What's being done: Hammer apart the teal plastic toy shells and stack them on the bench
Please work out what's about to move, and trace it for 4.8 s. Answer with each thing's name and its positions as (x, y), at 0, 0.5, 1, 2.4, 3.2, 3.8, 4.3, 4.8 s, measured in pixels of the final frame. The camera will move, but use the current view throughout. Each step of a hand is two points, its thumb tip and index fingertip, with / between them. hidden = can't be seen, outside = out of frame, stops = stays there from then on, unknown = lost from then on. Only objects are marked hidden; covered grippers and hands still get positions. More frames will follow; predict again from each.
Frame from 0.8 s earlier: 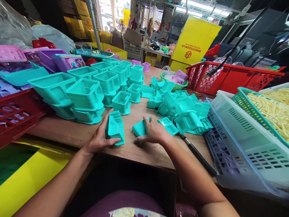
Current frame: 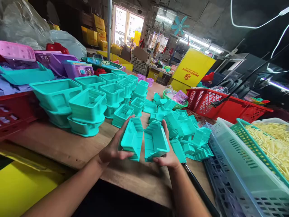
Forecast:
teal plastic toy shell half: (132, 138) (134, 140) (133, 141) (136, 140) (137, 141) (138, 140) stops
teal plastic toy shell half: (156, 140) (154, 142) (155, 142) (150, 140) (150, 141) (148, 139) (147, 138) (144, 138)
left hand: (134, 154)/(133, 117) (137, 159)/(134, 119) (135, 159)/(134, 119) (137, 156)/(135, 120) (138, 155)/(136, 123) (138, 137)/(143, 127) (133, 136)/(139, 128) (133, 136)/(140, 129)
right hand: (153, 160)/(164, 121) (149, 161)/(162, 122) (150, 162)/(162, 122) (145, 161)/(154, 124) (147, 156)/(153, 124) unknown

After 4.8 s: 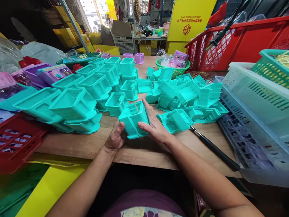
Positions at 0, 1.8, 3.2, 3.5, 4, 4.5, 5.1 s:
teal plastic toy shell half: (129, 121) (128, 115) (131, 122) (135, 120) (136, 123) (136, 120) (140, 126)
teal plastic toy shell half: (140, 118) (138, 116) (138, 122) (141, 121) (144, 126) (143, 125) (149, 129)
left hand: (122, 120)/(132, 112) (125, 124)/(125, 109) (139, 131)/(131, 115) (142, 132)/(134, 111) (135, 111)/(143, 106) (136, 108)/(143, 106) (137, 116)/(142, 108)
right hand: (137, 124)/(143, 98) (133, 129)/(146, 100) (132, 132)/(137, 128) (135, 129)/(142, 129) (147, 110)/(149, 121) (147, 108)/(150, 120) (156, 109)/(154, 121)

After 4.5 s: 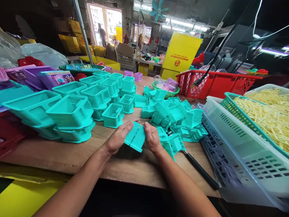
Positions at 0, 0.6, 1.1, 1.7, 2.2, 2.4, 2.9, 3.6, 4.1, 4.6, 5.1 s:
teal plastic toy shell half: (132, 134) (136, 140) (133, 144) (132, 143) (127, 146) (132, 145) (121, 143) (126, 145) (121, 146) stops
teal plastic toy shell half: (139, 139) (144, 144) (135, 135) (134, 136) (128, 137) (133, 136) (121, 134) (124, 132) (121, 139) stops
left hand: (135, 122)/(140, 120) (135, 129)/(139, 123) (137, 154)/(132, 127) (139, 150)/(129, 127) (136, 150)/(125, 131) (140, 153)/(123, 126) (125, 154)/(117, 127) (125, 148)/(114, 123) (128, 151)/(126, 141) (128, 151)/(127, 137) (129, 153)/(128, 135)
right hand: (145, 123)/(145, 135) (152, 125)/(149, 136) (130, 139)/(133, 125) (136, 131)/(129, 127) (134, 132)/(127, 132) (144, 126)/(133, 127) (116, 154)/(123, 125) (131, 138)/(131, 122) (106, 159)/(120, 140) (105, 162)/(119, 136) (107, 155)/(118, 135)

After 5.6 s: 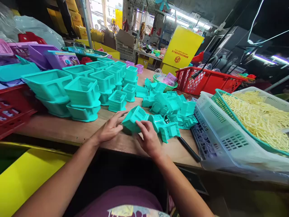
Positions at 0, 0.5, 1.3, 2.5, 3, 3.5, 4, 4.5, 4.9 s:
teal plastic toy shell half: (134, 121) (134, 119) (130, 125) (129, 124) (131, 123) (137, 123) (139, 123) (138, 120) (126, 130)
teal plastic toy shell half: (137, 114) (134, 112) (131, 117) (130, 116) (130, 116) (137, 116) (139, 116) (139, 113) (126, 120)
small black-handled hammer: (187, 147) (182, 142) (165, 125) (159, 137) (151, 131) (153, 122) (153, 121) (155, 129) (165, 155)
left hand: (125, 124)/(131, 111) (133, 120)/(133, 115) (125, 123)/(126, 120) (127, 122)/(128, 119) (124, 129)/(121, 131) (130, 128)/(127, 128) (130, 128)/(128, 128) (131, 127)/(129, 127) (114, 128)/(118, 119)
right hand: (137, 133)/(135, 122) (181, 142)/(183, 139) (167, 130)/(163, 125) (166, 146)/(162, 135) (157, 138)/(154, 128) (157, 126)/(154, 118) (160, 127)/(156, 120) (165, 139)/(161, 128) (172, 164)/(169, 153)

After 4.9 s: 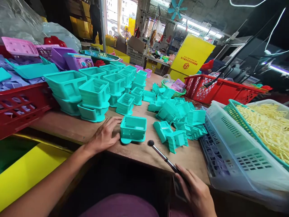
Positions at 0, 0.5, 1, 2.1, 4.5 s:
teal plastic toy shell half: (133, 134) (123, 128) (116, 117) stops
teal plastic toy shell half: (134, 123) (120, 121) (109, 112) stops
small black-handled hammer: (171, 165) (163, 153) (157, 142) (159, 144) (159, 144)
ribbed teal toy shell half: hidden hidden hidden (155, 105) (131, 121)
teal plastic toy shell half: hidden hidden hidden (161, 120) (150, 129)
left hand: (121, 130)/(126, 122) (124, 130)/(114, 113) (125, 125)/(109, 108) (146, 95)/(151, 102) (132, 118)/(131, 116)

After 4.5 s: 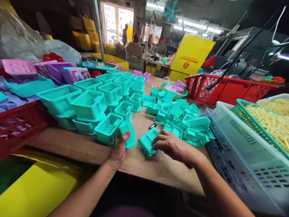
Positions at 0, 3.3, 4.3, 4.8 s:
ribbed teal toy shell half: (128, 134) (134, 139) stops
teal plastic toy shell half: (149, 142) (154, 137) (150, 137) (150, 137)
left hand: (129, 131)/(129, 128) (140, 146)/(132, 121) (145, 151)/(134, 123) (144, 150)/(135, 124)
right hand: (160, 148)/(153, 151) (157, 147)/(151, 128) (151, 152)/(151, 126) (149, 154)/(151, 124)

